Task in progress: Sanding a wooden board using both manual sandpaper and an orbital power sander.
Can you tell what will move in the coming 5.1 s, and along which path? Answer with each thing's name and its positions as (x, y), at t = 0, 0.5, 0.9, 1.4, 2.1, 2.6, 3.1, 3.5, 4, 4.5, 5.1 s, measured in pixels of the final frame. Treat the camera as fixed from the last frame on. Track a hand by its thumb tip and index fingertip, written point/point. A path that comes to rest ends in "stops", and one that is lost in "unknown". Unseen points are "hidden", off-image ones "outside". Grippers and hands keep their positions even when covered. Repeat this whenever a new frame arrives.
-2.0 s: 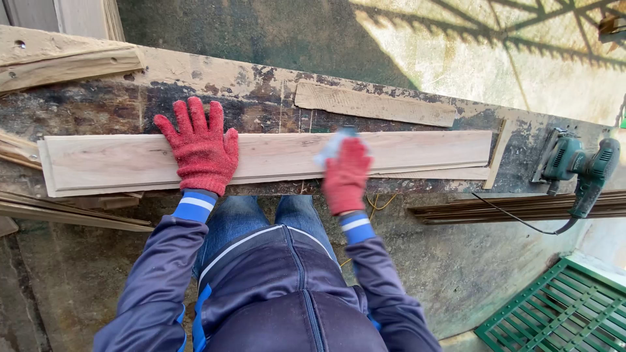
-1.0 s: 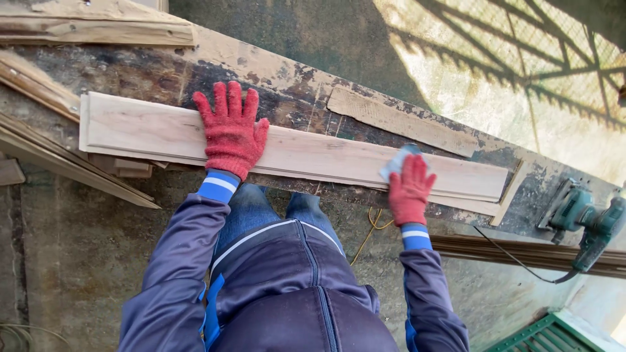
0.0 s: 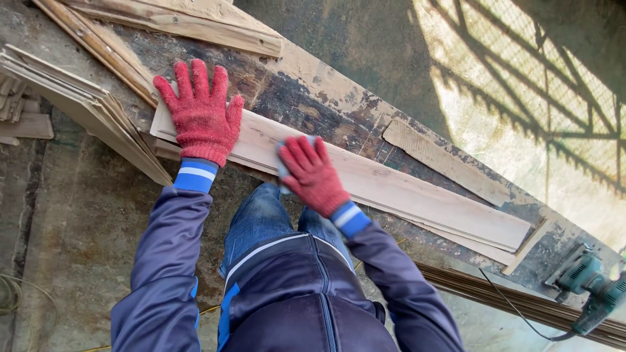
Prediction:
long pale wooden board: (337, 174) (328, 172) (328, 170) (331, 187) (363, 204) stops
blue sandpaper piece: (295, 160) (284, 138) (435, 195) (386, 190) (415, 208) (458, 211) (475, 216) (467, 228) (467, 231) (466, 225) (440, 227)
left hand: (240, 97)/(218, 68) (235, 94)/(212, 64) (237, 97)/(214, 67) (284, 120)/(276, 93) (365, 176)/(353, 147) stops
right hand: (281, 178)/(280, 146) (267, 153)/(276, 117) (426, 195)/(447, 182) (368, 197)/(386, 173) (396, 211)/(421, 193) (440, 211)/(468, 201) (459, 214)/(489, 210) (452, 232)/(471, 215) (455, 232)/(466, 216) (445, 228)/(458, 211) (426, 238)/(429, 218)

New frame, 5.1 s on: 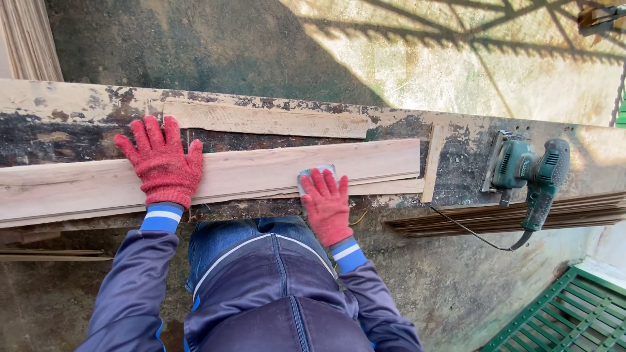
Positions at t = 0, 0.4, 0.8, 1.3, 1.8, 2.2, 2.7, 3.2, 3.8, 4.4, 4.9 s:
blue sandpaper piece: (316, 179) (304, 169) (387, 152) (411, 143) (362, 148) (324, 152) (357, 145) (363, 145) (353, 159) (302, 169) (306, 170)
left hand: (199, 143)/(166, 117) (198, 142)/(167, 115) (198, 143)/(166, 117) (194, 141)/(162, 116) (195, 142)/(165, 118) (195, 142)/(165, 117) (215, 156)/(204, 150) (216, 155)/(201, 132) (216, 153)/(199, 128) stops
right hand: (302, 195)/(302, 173) (287, 188)/(286, 164) (373, 158)/(391, 140) (398, 149)/(415, 134) (345, 158)/(361, 138) (306, 165)/(321, 142) (339, 152)/(356, 134) (345, 154)/(363, 134) (334, 169)/(347, 149) (284, 189)/(290, 163) (289, 189)/(293, 166)

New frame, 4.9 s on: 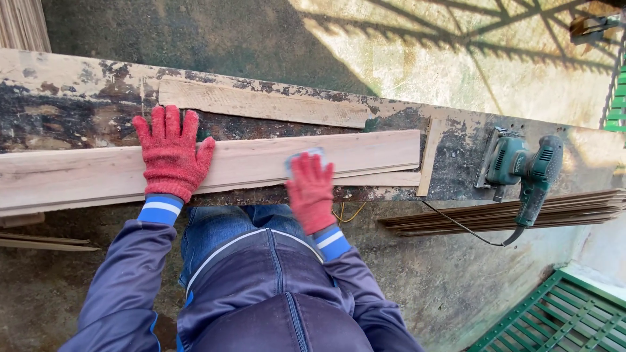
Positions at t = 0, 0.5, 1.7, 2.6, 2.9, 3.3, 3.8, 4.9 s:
long pale wooden board: (210, 166) (210, 164) (214, 163) (209, 163) (209, 164) (197, 164) (158, 153) (134, 142)
blue sandpaper piece: (304, 161) (317, 168) (368, 159) (329, 162) (325, 167) (295, 164) (235, 146) (204, 135)
left hand: (213, 141)/(192, 114) (213, 139)/(192, 113) (215, 138)/(192, 114) (216, 137)/(194, 112) (217, 137)/(193, 111) (213, 138)/(190, 113) (119, 140)/(89, 111) (108, 129)/(79, 102)
right hand: (286, 181)/(291, 157) (302, 184)/(305, 162) (354, 175)/(363, 157) (332, 180)/(324, 161) (332, 183)/(323, 166) (299, 186)/(286, 166) (216, 162)/(216, 144) (183, 167)/(189, 134)

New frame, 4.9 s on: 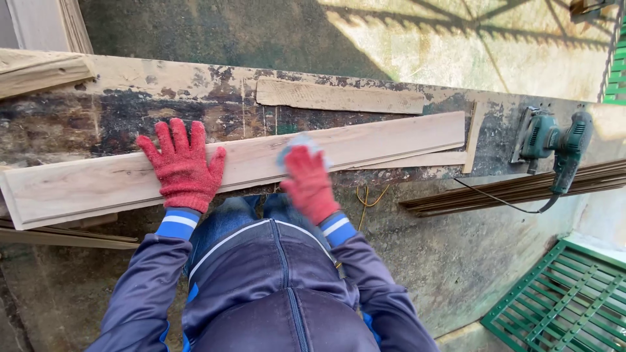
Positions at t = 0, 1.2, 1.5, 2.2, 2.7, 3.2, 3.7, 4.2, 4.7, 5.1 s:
long pale wooden board: (243, 162) (243, 138) (227, 139) (232, 139) (249, 138) (260, 132) (320, 145) (343, 152) stops
blue sandpaper piece: (298, 154) (370, 131) (263, 129) (272, 128) (386, 133) (386, 125) (418, 130) (444, 134) (466, 146) (445, 145)
left hand: (222, 151)/(195, 126) (162, 84)/(105, 67) (162, 82)/(104, 69) (158, 85)/(103, 73) (165, 77)/(109, 64) (183, 73)/(143, 53) (384, 117)/(377, 92) (390, 119)/(372, 97) (387, 119)/(372, 100) (384, 120)/(371, 97)
right hand: (280, 183)/(284, 152) (360, 139)/(360, 107) (257, 141)/(244, 105) (261, 139)/(252, 102) (377, 137)/(380, 109) (370, 132)/(376, 101) (375, 139)/(381, 112) (428, 133)/(445, 110) (439, 128)/(454, 111) (471, 132)/(489, 123)

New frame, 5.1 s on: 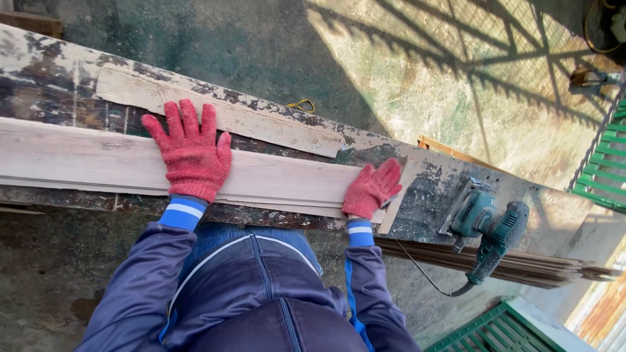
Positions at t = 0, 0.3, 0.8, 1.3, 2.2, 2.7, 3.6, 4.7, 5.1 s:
long pale wooden board: (152, 166) (41, 137) (50, 141) (47, 130) outside outside outside outside outside
blue sandpaper piece: (318, 174) (283, 171) hidden hidden hidden outside outside outside outside
left hand: (228, 136)/(209, 107) (203, 128)/(174, 95) outside outside unknown
right hand: (362, 163)/(387, 155) (250, 171)/(263, 158) (234, 166)/(263, 147) (220, 156)/(251, 146) (8, 116)/(52, 85) outside outside outside outside

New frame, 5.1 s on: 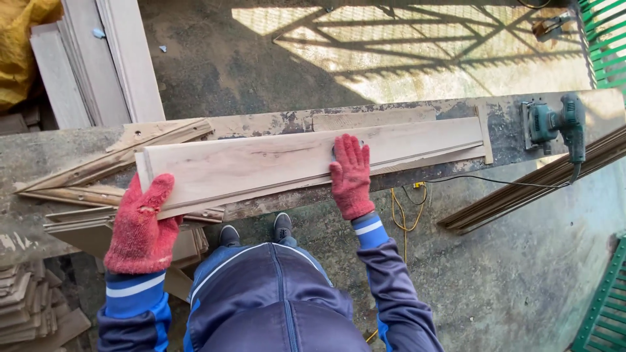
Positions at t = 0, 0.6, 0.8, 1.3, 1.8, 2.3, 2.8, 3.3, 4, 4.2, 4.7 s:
long pale wooden board: (313, 158) (307, 158) (308, 161) (314, 158) (309, 158) (322, 162) (324, 176) (316, 171) (299, 169) (305, 170) (296, 168)
blue sandpaper piece: (345, 151) (344, 160) (340, 160) (349, 157) (258, 196) (257, 167) (174, 167) (288, 169) (363, 141) (401, 141) (366, 152)
left hand: (163, 182)/(165, 160) (145, 181)/(146, 163) (152, 185)/(151, 166) (154, 180)/(151, 159) (144, 186)/(142, 164) (129, 195)/(144, 190) (131, 179)/(170, 159) (60, 219)/(171, 154) (228, 210)/(197, 186) (230, 208)/(199, 186) (225, 204)/(196, 180)
right hand: (333, 163)/(338, 138) (337, 159)/(360, 132) (327, 166)/(353, 144) (296, 192)/(337, 145) (265, 218)/(262, 197) (246, 200)/(239, 164) (161, 218)/(147, 180) (253, 230)/(270, 159) (348, 167)/(352, 135) (392, 152)/(394, 134) (350, 174)/(351, 149)

